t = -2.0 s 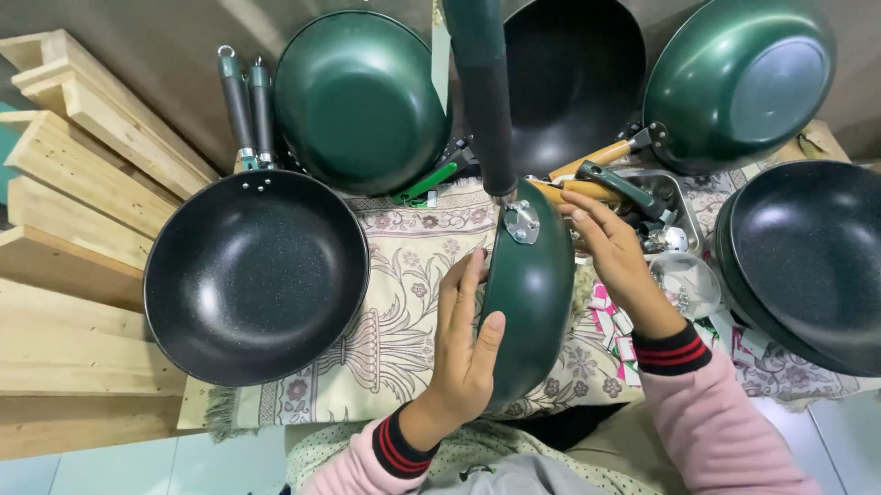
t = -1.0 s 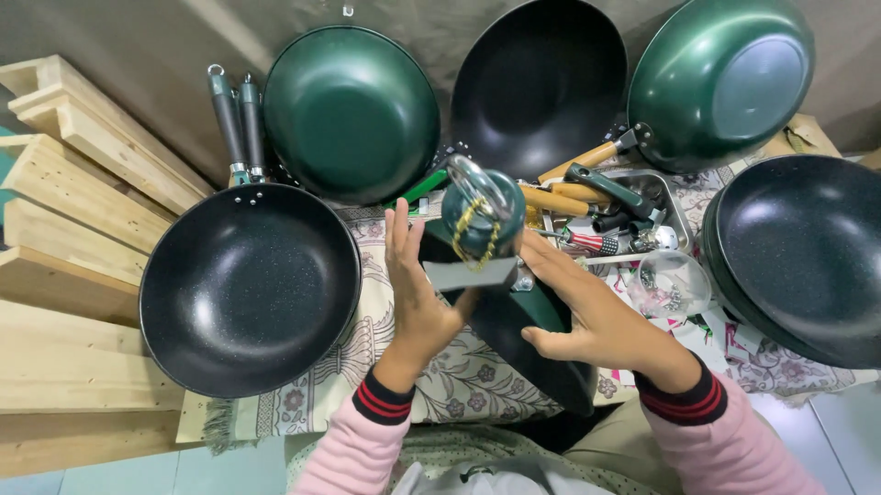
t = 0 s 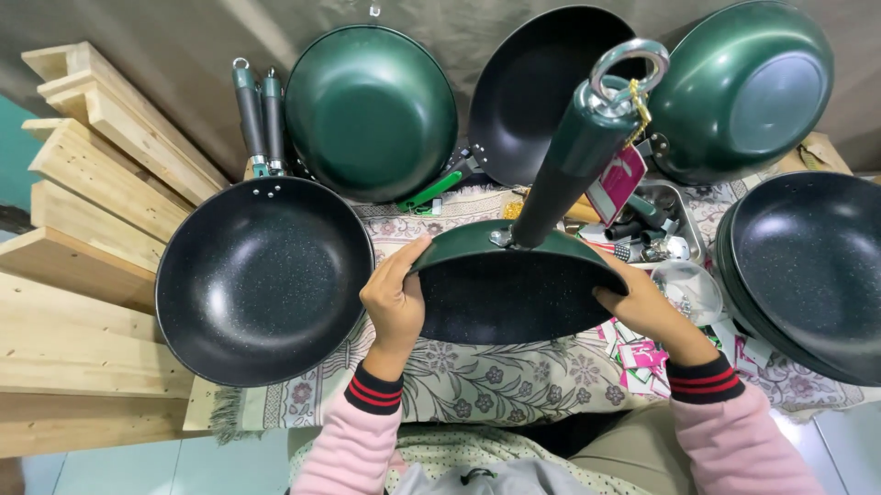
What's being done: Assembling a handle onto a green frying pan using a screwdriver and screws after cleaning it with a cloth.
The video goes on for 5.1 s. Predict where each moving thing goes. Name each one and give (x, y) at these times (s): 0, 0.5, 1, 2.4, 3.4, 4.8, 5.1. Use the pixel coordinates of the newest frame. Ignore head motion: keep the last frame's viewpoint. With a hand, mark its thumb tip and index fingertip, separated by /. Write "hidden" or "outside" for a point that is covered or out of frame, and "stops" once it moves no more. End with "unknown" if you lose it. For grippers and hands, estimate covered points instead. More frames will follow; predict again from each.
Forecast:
green speckled wok with black handle and pink tag: (516, 285) (518, 281) (528, 266) (272, 272) (265, 285) stops
green wok without handle: (818, 269) (818, 269) (818, 269) (818, 269) (818, 269) outside outside
left hand: (411, 253)/(435, 236) (417, 250)/(433, 232) (412, 242)/(425, 220) (184, 340)/(160, 339) (348, 326)/(344, 323) (765, 284)/(734, 295) (763, 284)/(741, 293)
right hand: (602, 295)/(583, 251) (579, 284)/(586, 280) (607, 234)/(616, 258) (365, 275)/(368, 229) (386, 345)/(378, 285) outside outside

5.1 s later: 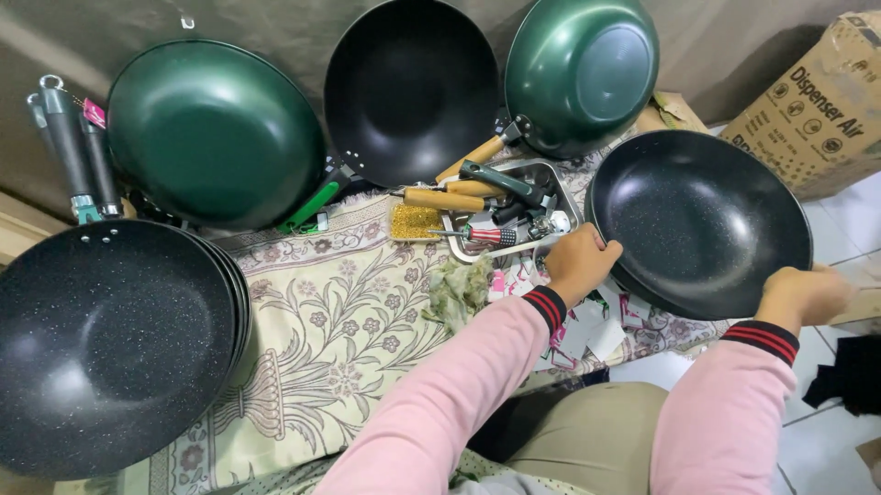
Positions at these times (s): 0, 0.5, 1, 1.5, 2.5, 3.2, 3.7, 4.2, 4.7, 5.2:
green wok without handle: (702, 224) (716, 211) (634, 136) (423, 279) (384, 322) (356, 338) stops
metal handle bracket: hidden hidden hidden hidden (550, 228) (550, 228) (550, 228) (537, 225) (526, 224) (457, 243)
left hand: (612, 243)/(597, 255) (614, 239)/(598, 248) (520, 226)/(506, 219) (311, 268)/(301, 271) (363, 262)/(344, 233) (441, 264)/(432, 248) (463, 261)/(450, 250) (496, 259)/(492, 247) (501, 270)/(498, 255) (466, 271)/(444, 234)
right hand: (803, 282)/(803, 272) (826, 269)/(828, 252) (737, 199)/(749, 178) (520, 237)/(525, 209) (474, 261)/(476, 271) (458, 299)/(474, 307) (478, 270)/(481, 271) (535, 234)/(539, 221) (527, 232)/(525, 225) (473, 221)/(472, 217)

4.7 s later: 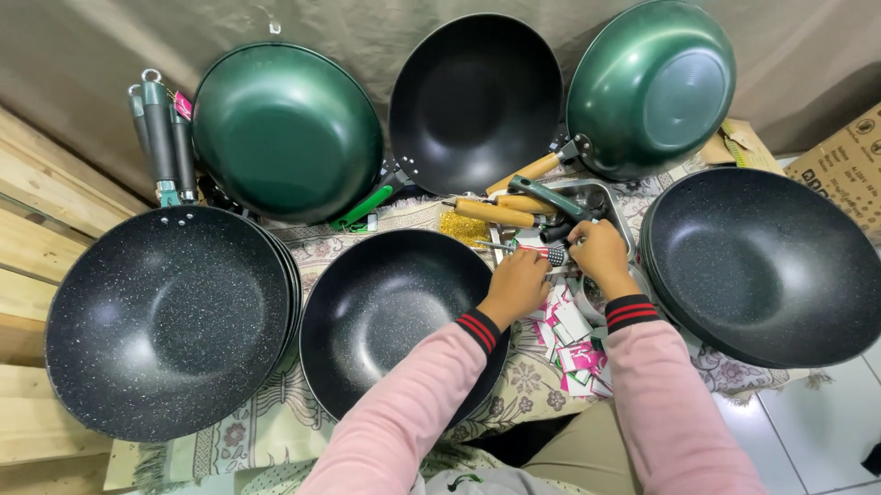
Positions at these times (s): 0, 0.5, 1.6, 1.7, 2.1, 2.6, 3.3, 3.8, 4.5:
green wok without handle: (403, 330) (403, 330) (403, 330) (403, 330) (403, 330) (403, 330) (403, 330) (402, 331) (428, 330)
metal handle bracket: (578, 242) (516, 255) (476, 280) (482, 279) (480, 277) (475, 276) (477, 277) (497, 260) (506, 254)
left hand: (548, 285)/(546, 270) (519, 284)/(501, 245) (472, 293)/(474, 261) (470, 292)/(472, 261) (467, 284)/(470, 274) (461, 285)/(467, 275) (469, 289)/(469, 271) (498, 308)/(485, 287) (512, 380)/(517, 323)
right hand: (576, 250)/(575, 243) (531, 235)/(529, 230) (486, 289)/(488, 284) (486, 289)/(489, 283) (489, 281)/(488, 279) (493, 271)/(481, 271) (486, 291)/(483, 273) (495, 275)/(500, 266) (505, 263)/(500, 253)

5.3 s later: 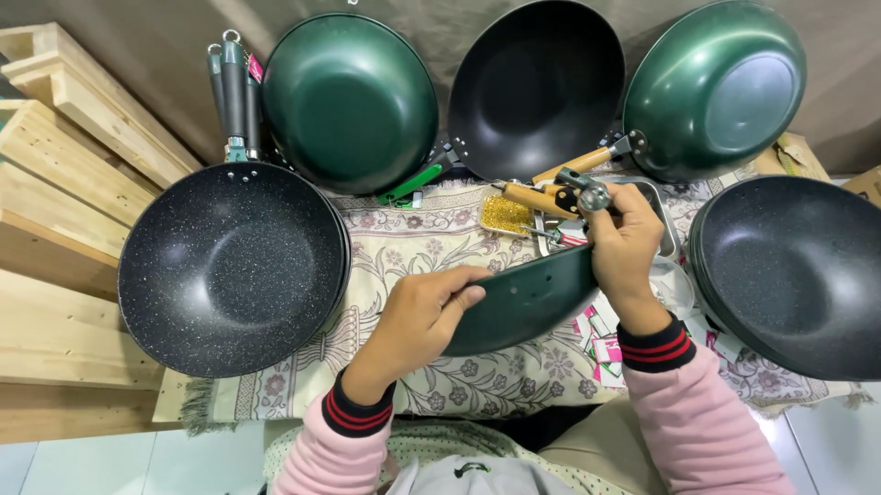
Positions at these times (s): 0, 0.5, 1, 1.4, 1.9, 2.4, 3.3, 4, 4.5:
green wok without handle: (520, 302) (500, 288) (489, 286) (479, 293) stops
metal handle bracket: (589, 199) (570, 179) (550, 218) (508, 252) (502, 249) (504, 252) stops
left hand: (479, 289)/(495, 275) (487, 249)/(469, 268) (481, 242)/(464, 261) (478, 243)/(465, 261) (476, 242)/(466, 262) (490, 262)/(470, 258) (487, 265)/(463, 270) (470, 262)/(465, 271) (474, 261)/(466, 267)
right hand: (585, 195)/(586, 190) (569, 180)/(571, 176) (531, 220)/(540, 215) (513, 244)/(510, 233) (502, 248)/(506, 229) (503, 246)/(508, 236) (517, 275)/(516, 231) stops

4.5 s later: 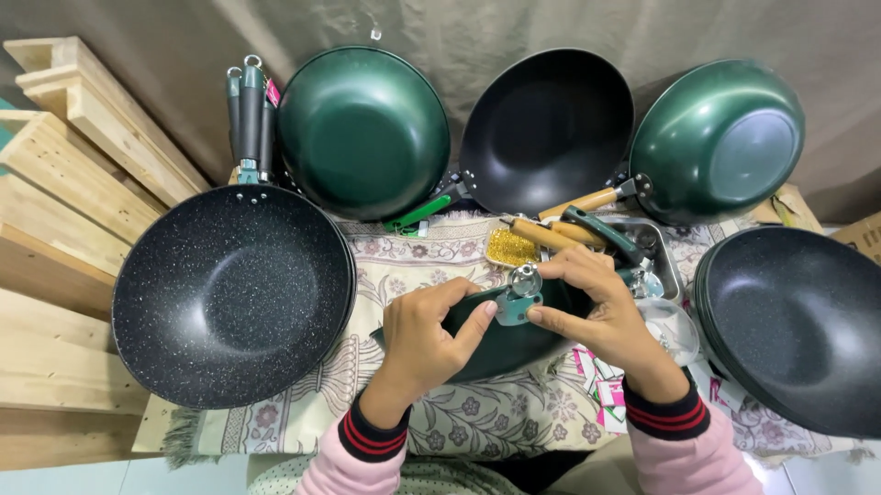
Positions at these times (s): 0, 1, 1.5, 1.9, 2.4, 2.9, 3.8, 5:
green wok without handle: (491, 337) (493, 337) (489, 343) (505, 320) (499, 306) (495, 305) (500, 318) (510, 318)
metal handle bracket: (518, 297) (518, 300) (512, 303) (498, 290) (479, 273) (474, 272) (485, 293) (490, 294)
left hand: (490, 300)/(480, 305) (499, 316)/(489, 306) (499, 321)/(485, 309) (486, 316)/(474, 300) (472, 298)/(458, 292) (472, 292)/(456, 291) (482, 311)/(467, 312) (487, 312)/(468, 311)
right hand: (528, 313)/(525, 273) (528, 317)/(528, 278) (520, 317)/(519, 276) (614, 254)/(616, 216) (670, 315)/(667, 311) (649, 331)/(651, 327) (659, 315)/(662, 319) (652, 317)/(655, 332)

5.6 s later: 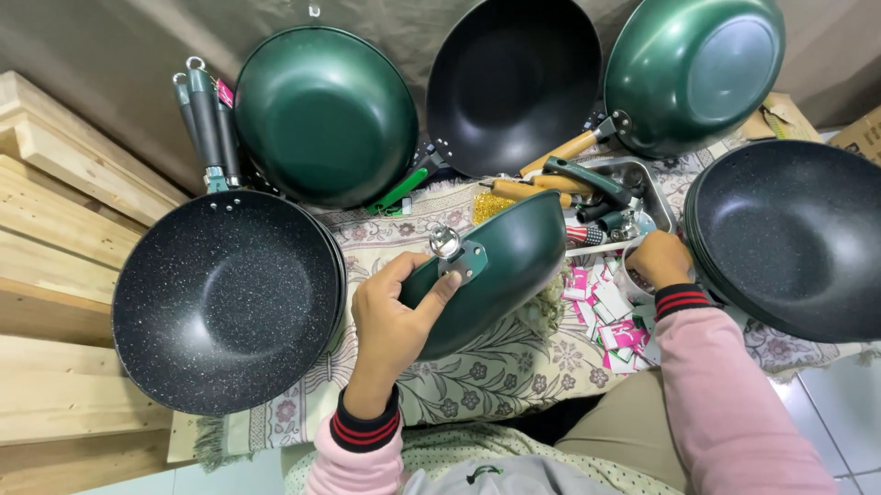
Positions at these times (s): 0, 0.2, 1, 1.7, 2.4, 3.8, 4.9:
green wok without handle: (485, 275) (486, 275) (486, 278) (489, 277) (497, 285) (503, 300) (494, 302)
metal handle bracket: (457, 256) (458, 255) (459, 256) (460, 258) (469, 272) hidden hidden
small silver screw: hidden hidden hidden (598, 200) (412, 222) (417, 255) (415, 254)
left hand: (456, 274)/(441, 275) (458, 273)/(443, 276) (457, 273)/(441, 277) (461, 276)/(446, 281) (464, 278)/(444, 283) (463, 294)/(441, 296) (456, 289)/(435, 304)
right hand: (633, 264)/(651, 257) (633, 263)/(650, 257) (641, 280)/(651, 269) (604, 200)/(608, 198) (411, 224)/(408, 223) (418, 257)/(414, 249) (411, 258)/(408, 252)

